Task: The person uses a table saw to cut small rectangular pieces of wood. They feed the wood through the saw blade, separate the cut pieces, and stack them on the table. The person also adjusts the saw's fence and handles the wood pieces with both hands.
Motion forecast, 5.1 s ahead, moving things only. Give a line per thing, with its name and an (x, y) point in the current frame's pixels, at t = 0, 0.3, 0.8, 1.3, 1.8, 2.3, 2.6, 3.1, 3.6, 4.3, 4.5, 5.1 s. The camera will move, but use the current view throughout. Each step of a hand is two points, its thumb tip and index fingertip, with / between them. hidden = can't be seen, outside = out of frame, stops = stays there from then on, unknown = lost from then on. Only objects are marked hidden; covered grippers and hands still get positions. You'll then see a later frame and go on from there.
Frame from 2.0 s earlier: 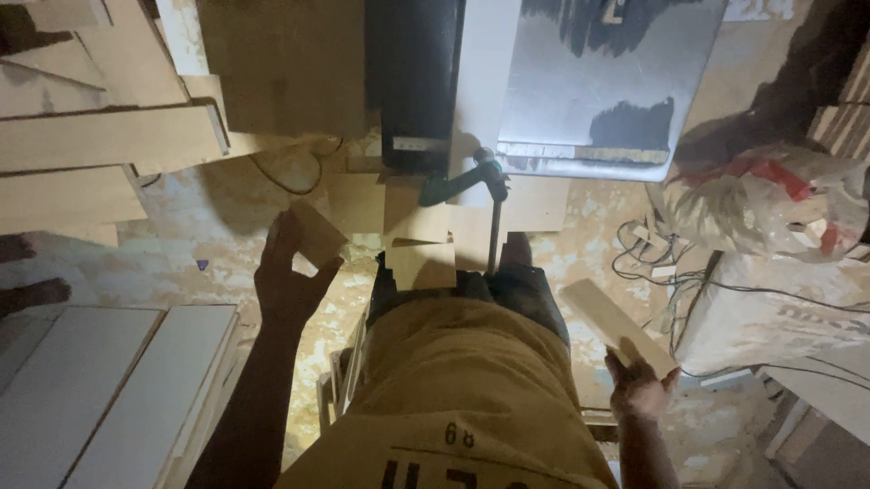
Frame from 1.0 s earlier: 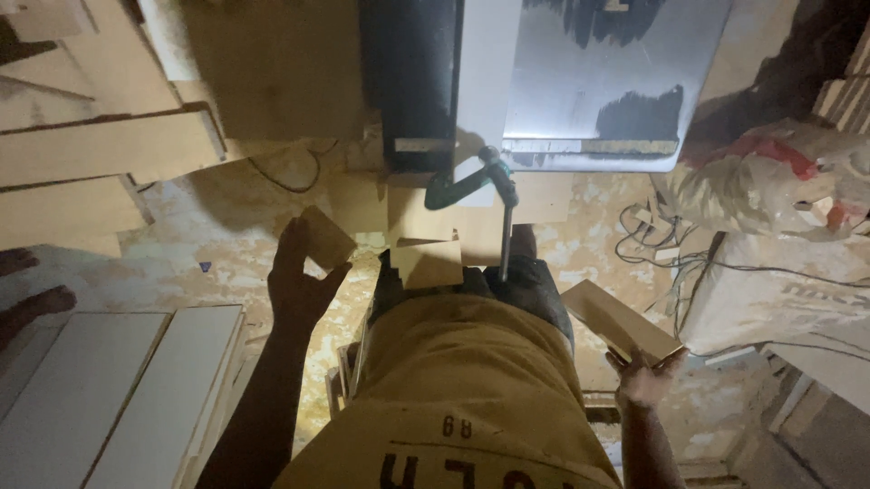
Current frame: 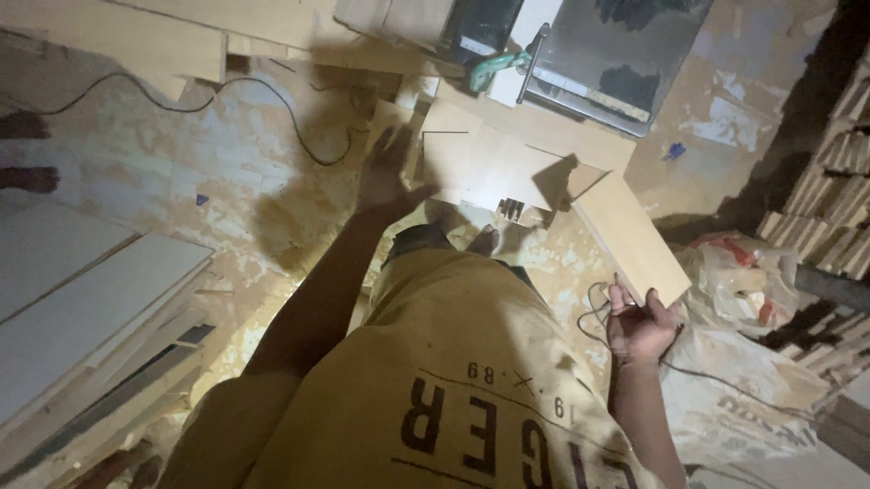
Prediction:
long rectangular wood board: (629, 240) (542, 217) (372, 129) outside stops
green C-clamp: (500, 67) (500, 67) (500, 67) (500, 67) (500, 67) (491, 70) (495, 69) (501, 74) (501, 82) stops
long white fence board: (530, 34) (530, 34) (530, 34) (530, 34) (530, 34) (530, 34) (530, 34) (530, 34) outside outside outside outside
left hand: (435, 191)/(410, 131) (396, 227)/(383, 200) (322, 162)/(323, 140) outside (488, 117)/(503, 35) (492, 100)/(499, 57) (489, 103)/(497, 58) (500, 77)/(507, 44) (502, 86)/(514, 46) (501, 47)/(519, 31) (500, 45)/(522, 27) (504, 43)/(526, 23)
right hand: (651, 289)/(676, 282) (591, 262)/(611, 233) (446, 166)/(462, 120) (510, 235)/(521, 222) (528, 131)/(554, 91) (522, 83)/(536, 28) (548, 70)/(531, 40) (528, 103)/(543, 82) (535, 65)/(530, 67) (532, 95)/(532, 83) (533, 95)/(531, 80) (533, 85)/(535, 69)

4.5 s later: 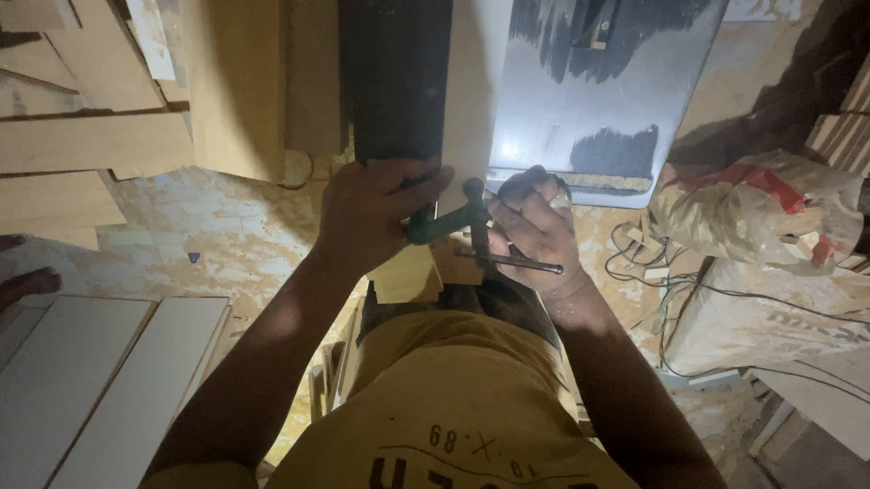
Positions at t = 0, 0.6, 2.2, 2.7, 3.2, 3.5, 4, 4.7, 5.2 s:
small square wood block: (400, 280) (400, 280) (400, 280) (400, 280) (400, 280) (400, 280) (400, 280) (400, 280) (450, 321)
green C-clamp: (447, 223) (446, 221) (472, 126) (483, 128) (494, 130) (470, 192) (474, 201) (467, 198) (467, 198)
long white fence board: (474, 92) (474, 91) (483, 148) stops
left hand: (423, 194)/(444, 184) (427, 195)/(446, 188) (466, 189)/(462, 149) (417, 205)/(430, 188) (472, 205)/(466, 159) (453, 247)/(437, 200) (452, 234)/(450, 177) (378, 285)/(362, 253) (441, 353)/(418, 303)

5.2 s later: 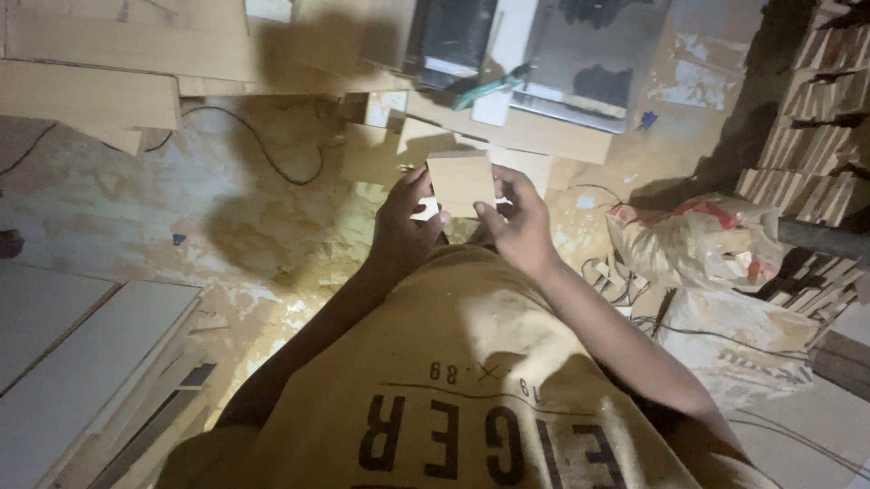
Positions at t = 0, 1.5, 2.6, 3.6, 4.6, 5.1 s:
small square wood block: (462, 183) (480, 210) (511, 236) (423, 211) (430, 172) hidden
stack of square wood blocks: hidden (419, 200) (422, 199) (417, 199) (428, 168) (439, 187)
left hand: (450, 216)/(436, 172) (407, 207)/(394, 193) (400, 209)/(390, 192) (422, 218)/(405, 196) (429, 181)/(394, 131) (415, 221)/(407, 157)
right hand: (481, 207)/(493, 169) (497, 223)/(503, 203) (537, 233)/(539, 227) (423, 213)/(436, 204) (434, 175)/(456, 149) (443, 222)/(475, 162)

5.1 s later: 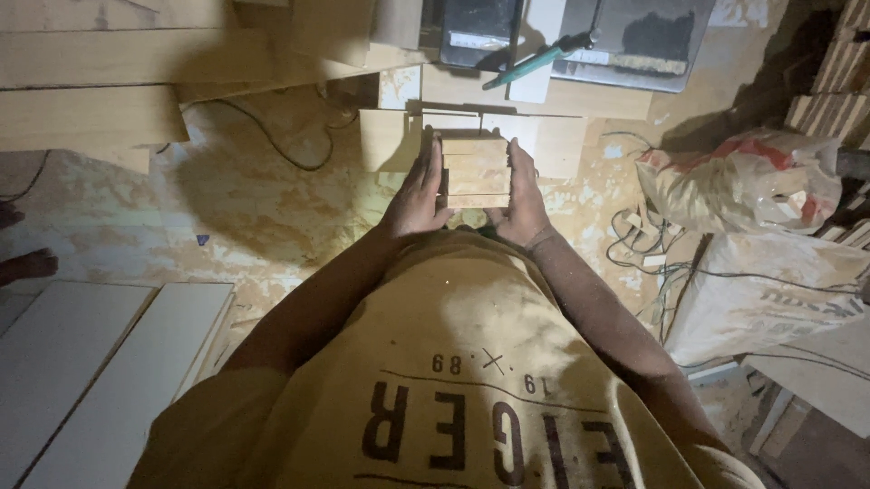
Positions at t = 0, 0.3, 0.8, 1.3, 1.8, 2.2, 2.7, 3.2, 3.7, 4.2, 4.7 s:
stack of square wood blocks: (476, 171) (477, 171) (478, 169) (478, 170) (482, 167) (483, 169) (484, 169) (482, 168) (578, 214) (708, 258) (752, 271)
left hand: (450, 208)/(437, 142) (462, 209)/(442, 143) (461, 207)/(445, 140) (462, 206)/(446, 141) (460, 215)/(468, 148) (461, 195)/(473, 150) (468, 189)/(480, 143) (466, 209)/(464, 120) (523, 294)/(540, 129) (653, 323)/(708, 166) (690, 308)/(762, 206)
right hand: (482, 207)/(514, 140) (482, 206)/(510, 136) (482, 208)/(510, 137) (488, 204)/(517, 136) (491, 210)/(496, 183) (497, 202)/(490, 186) (493, 207)/(502, 177) (488, 207)/(516, 126) (598, 259)/(584, 180) (701, 247)/(654, 199) (786, 235)/(738, 204)

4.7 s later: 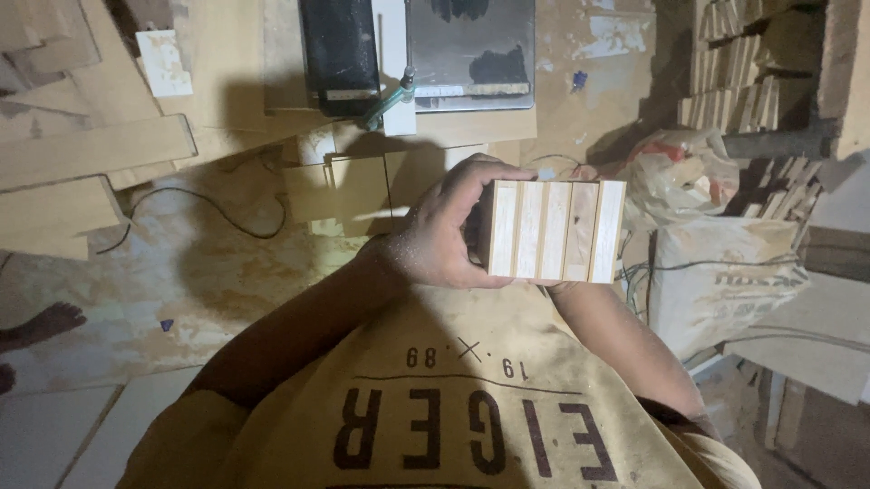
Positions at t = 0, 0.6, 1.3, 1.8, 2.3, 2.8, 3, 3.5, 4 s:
stack of square wood blocks: (556, 231) (583, 191) (585, 196) (494, 206) hidden hidden hidden hidden hidden
small square wood block: hidden hidden (471, 181) (429, 183) (416, 181) (403, 195) (394, 198) (403, 210) (421, 213)
left hand: (517, 271)/(524, 174) (559, 252)/(532, 134) (419, 158)/(500, 114) (350, 146)/(454, 108) (338, 141)/(440, 109) (333, 150)/(432, 118) (326, 154)/(422, 116) (394, 183)/(380, 135) (429, 235)/(391, 138)
right hand: (583, 198)/(543, 182) (633, 199)/(596, 199) (623, 221)/(587, 165) (492, 204)/(487, 188) (423, 204)/(426, 175) (430, 210)/(433, 180) (431, 210)/(433, 181) (444, 199)/(449, 175) (449, 275)/(431, 187)

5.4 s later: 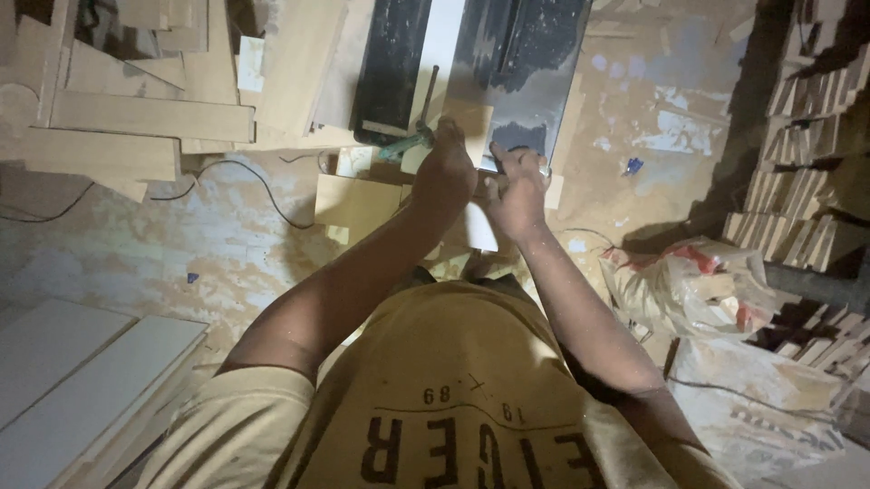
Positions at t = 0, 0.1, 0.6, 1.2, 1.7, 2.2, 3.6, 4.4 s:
small square wood block: (468, 129) (468, 117) (478, 80) (490, 40) (497, 36) (497, 45) (478, 242) (408, 235)
left hand: (454, 156)/(455, 137) (442, 150)/(448, 128) (470, 114)/(450, 74) (476, 106)/(481, 85) (475, 38)/(482, 34) (476, 43)/(483, 37) (479, 275)/(454, 252) (367, 246)/(354, 227)
right hand: (493, 180)/(494, 149) (494, 178)/(499, 148) (491, 187)/(498, 151) (501, 183)/(500, 150) (492, 190)/(500, 154) (491, 187)/(502, 151) (487, 261)/(468, 210) (396, 263)/(410, 203)

